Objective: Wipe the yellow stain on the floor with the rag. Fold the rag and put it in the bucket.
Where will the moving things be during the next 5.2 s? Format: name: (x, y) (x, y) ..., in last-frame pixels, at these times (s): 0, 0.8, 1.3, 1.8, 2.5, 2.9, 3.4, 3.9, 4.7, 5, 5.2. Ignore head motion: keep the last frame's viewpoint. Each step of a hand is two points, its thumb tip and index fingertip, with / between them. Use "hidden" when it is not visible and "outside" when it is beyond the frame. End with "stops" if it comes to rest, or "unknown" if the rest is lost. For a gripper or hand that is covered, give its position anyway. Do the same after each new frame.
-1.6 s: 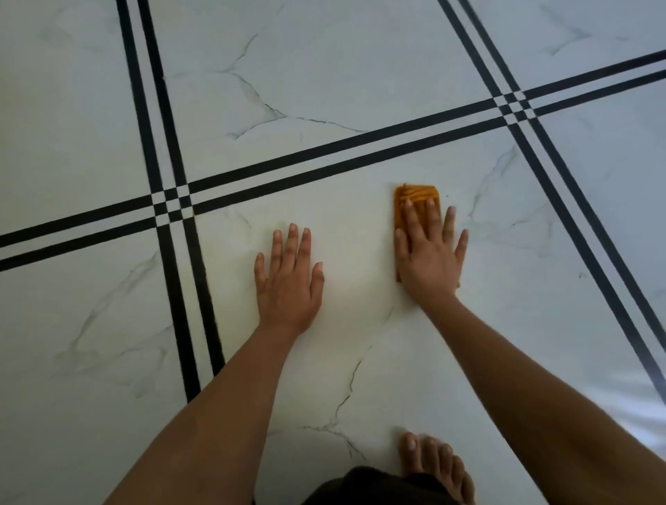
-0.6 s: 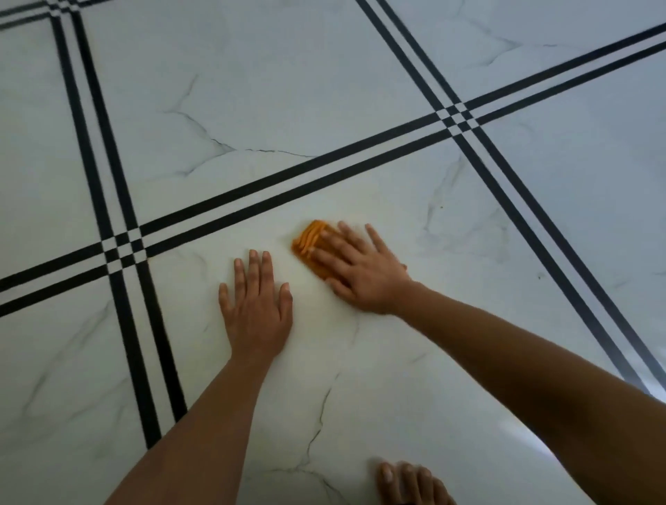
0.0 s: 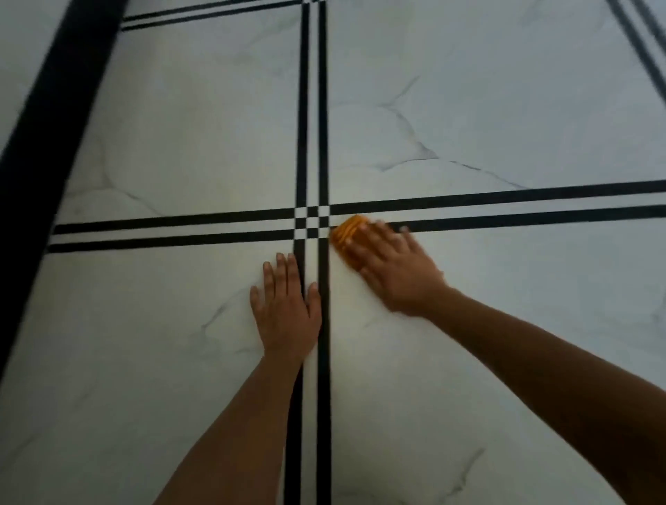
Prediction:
orange rag: (360, 245) (144, 281) (190, 397) hidden hidden hidden hidden hidden hidden hidden hidden
left hand: (313, 283)/(288, 256) (123, 354)/(106, 342) (128, 425)/(130, 399) unknown
right hand: (362, 261)/(352, 227) (135, 301)/(123, 277) (194, 344)/(196, 354) unknown

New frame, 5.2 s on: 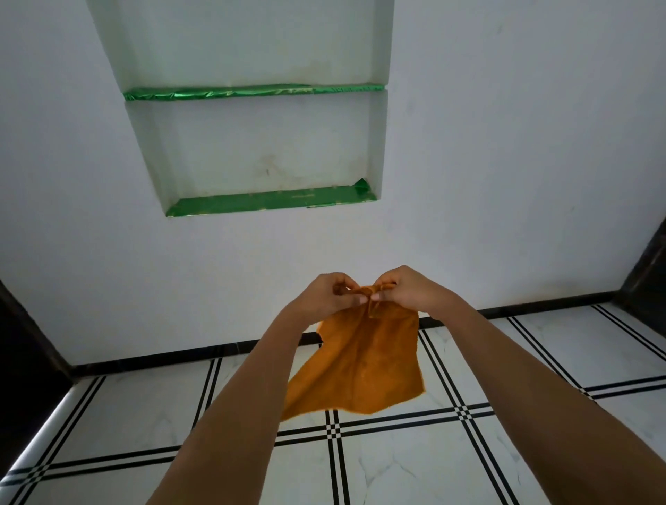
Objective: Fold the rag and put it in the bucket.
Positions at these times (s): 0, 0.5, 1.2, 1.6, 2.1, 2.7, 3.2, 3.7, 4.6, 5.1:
orange rag: (361, 358) (379, 314) (370, 361) (357, 343) (355, 344) (367, 320) (360, 300) (381, 313) (355, 309) (351, 299)
left hand: (366, 294)/(360, 292) (336, 292)/(335, 293) (362, 298)/(362, 289) (354, 287)/(361, 277) (327, 282)/(332, 273) (359, 257)/(359, 245) (339, 245)/(338, 239) (332, 275)/(360, 305) (331, 276)/(319, 254) (322, 268)/(316, 265)
right hand: (369, 294)/(369, 297) (392, 266)/(392, 264) (371, 305)/(370, 297) (371, 296)/(373, 280) (381, 316)/(384, 310) (393, 266)/(393, 263) (366, 312)/(364, 306) (380, 274)/(378, 259) (390, 291)/(396, 260) (383, 275)/(384, 274)

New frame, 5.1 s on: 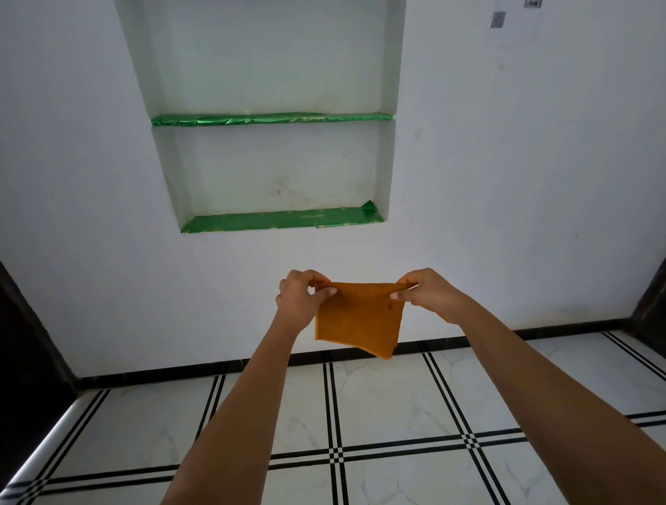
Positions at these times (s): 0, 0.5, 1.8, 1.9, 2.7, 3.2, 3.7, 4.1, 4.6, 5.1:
orange rag: (360, 315) (361, 315) (360, 325) (358, 320) (369, 344) (413, 364) outside outside outside hidden
left hand: (332, 285)/(327, 282) (334, 276)/(325, 278) (335, 330)/(331, 313) (334, 320)/(328, 310) (359, 296)/(354, 297) (373, 325)/(373, 329) (608, 394)/(608, 406) outside outside unknown
right hand: (390, 293)/(391, 292) (384, 286)/(388, 280) (376, 302)/(377, 282) (378, 304)/(378, 283) (355, 326)/(363, 318) (403, 346)/(419, 338) outside outside unknown

